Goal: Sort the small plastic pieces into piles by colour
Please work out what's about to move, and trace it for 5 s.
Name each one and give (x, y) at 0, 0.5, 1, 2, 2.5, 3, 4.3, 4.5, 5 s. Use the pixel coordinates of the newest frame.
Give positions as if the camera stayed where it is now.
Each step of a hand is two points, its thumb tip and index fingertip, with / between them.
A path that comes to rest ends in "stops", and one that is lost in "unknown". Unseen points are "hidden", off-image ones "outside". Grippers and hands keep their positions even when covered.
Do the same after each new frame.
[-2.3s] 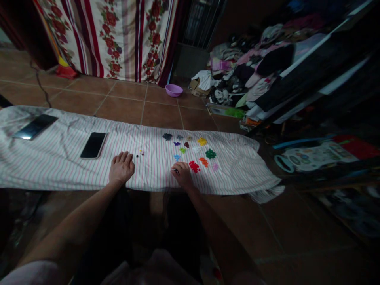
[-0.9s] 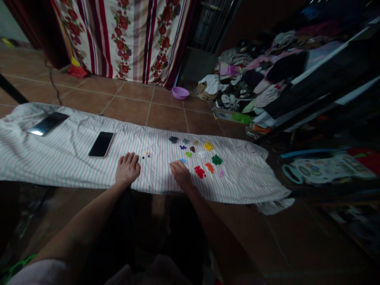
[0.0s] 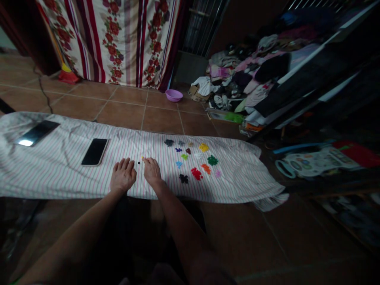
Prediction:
small beige plastic piece: (144, 161) (144, 161) (145, 165) (146, 165) (155, 162) hidden (191, 147) hidden hidden
right hand: (146, 165)/(140, 160) (146, 164)/(143, 163) (146, 166)/(144, 166) (145, 167)/(143, 166) (156, 162)/(153, 161) unknown

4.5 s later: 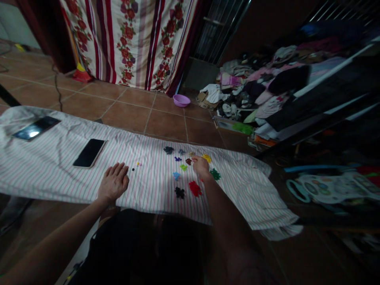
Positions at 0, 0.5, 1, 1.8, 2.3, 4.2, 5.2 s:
small yellow plastic piece: (138, 163) (138, 163) (138, 163) (139, 164) (141, 162) hidden (205, 161)
right hand: (195, 161)/(191, 159) (178, 160)/(173, 158) (145, 166)/(142, 164) stops

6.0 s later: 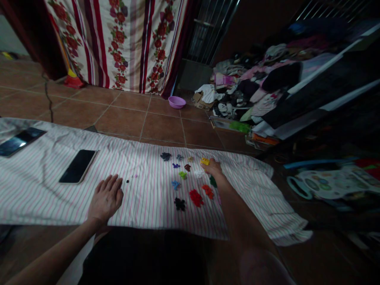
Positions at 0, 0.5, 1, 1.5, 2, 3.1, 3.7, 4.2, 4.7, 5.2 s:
right hand: (201, 164)/(209, 161) (201, 165)/(207, 160) (198, 162)/(206, 158) (206, 161)/(210, 159) (203, 168)/(201, 167) (193, 179)/(192, 172) (199, 177)/(194, 172) (197, 177)/(194, 169) (199, 176)/(195, 170) (214, 181)/(208, 179)

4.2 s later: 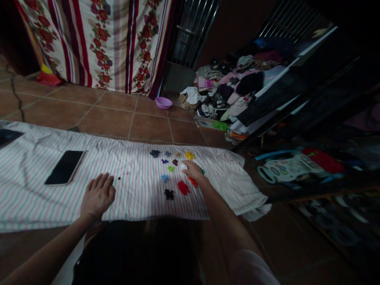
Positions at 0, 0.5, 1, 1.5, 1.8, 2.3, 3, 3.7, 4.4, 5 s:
right hand: (184, 171)/(181, 163) (185, 169)/(182, 164) (198, 172)/(194, 171) (188, 178)/(185, 178) (189, 179)/(186, 181) (191, 181)/(187, 181) (189, 180)/(187, 182) (190, 180)/(188, 182) (191, 181)/(189, 179) (199, 178)/(193, 176)

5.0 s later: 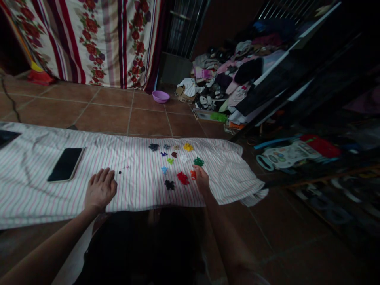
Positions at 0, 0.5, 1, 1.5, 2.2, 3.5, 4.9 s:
right hand: (198, 169)/(193, 167) (183, 172)/(177, 170) (196, 181)/(192, 177) (191, 173)/(188, 171) (191, 174)/(188, 175) (192, 168)/(188, 168) (182, 159)/(179, 160)

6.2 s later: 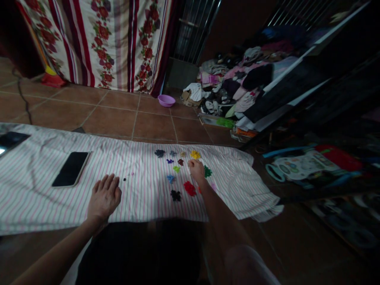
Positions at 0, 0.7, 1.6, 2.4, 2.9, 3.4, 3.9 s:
right hand: (190, 163)/(188, 164) (186, 160)/(183, 160) (175, 167)/(175, 166) (173, 167)/(173, 166) (174, 168)/(173, 166) (176, 167)/(173, 168) (179, 170)/(175, 165)

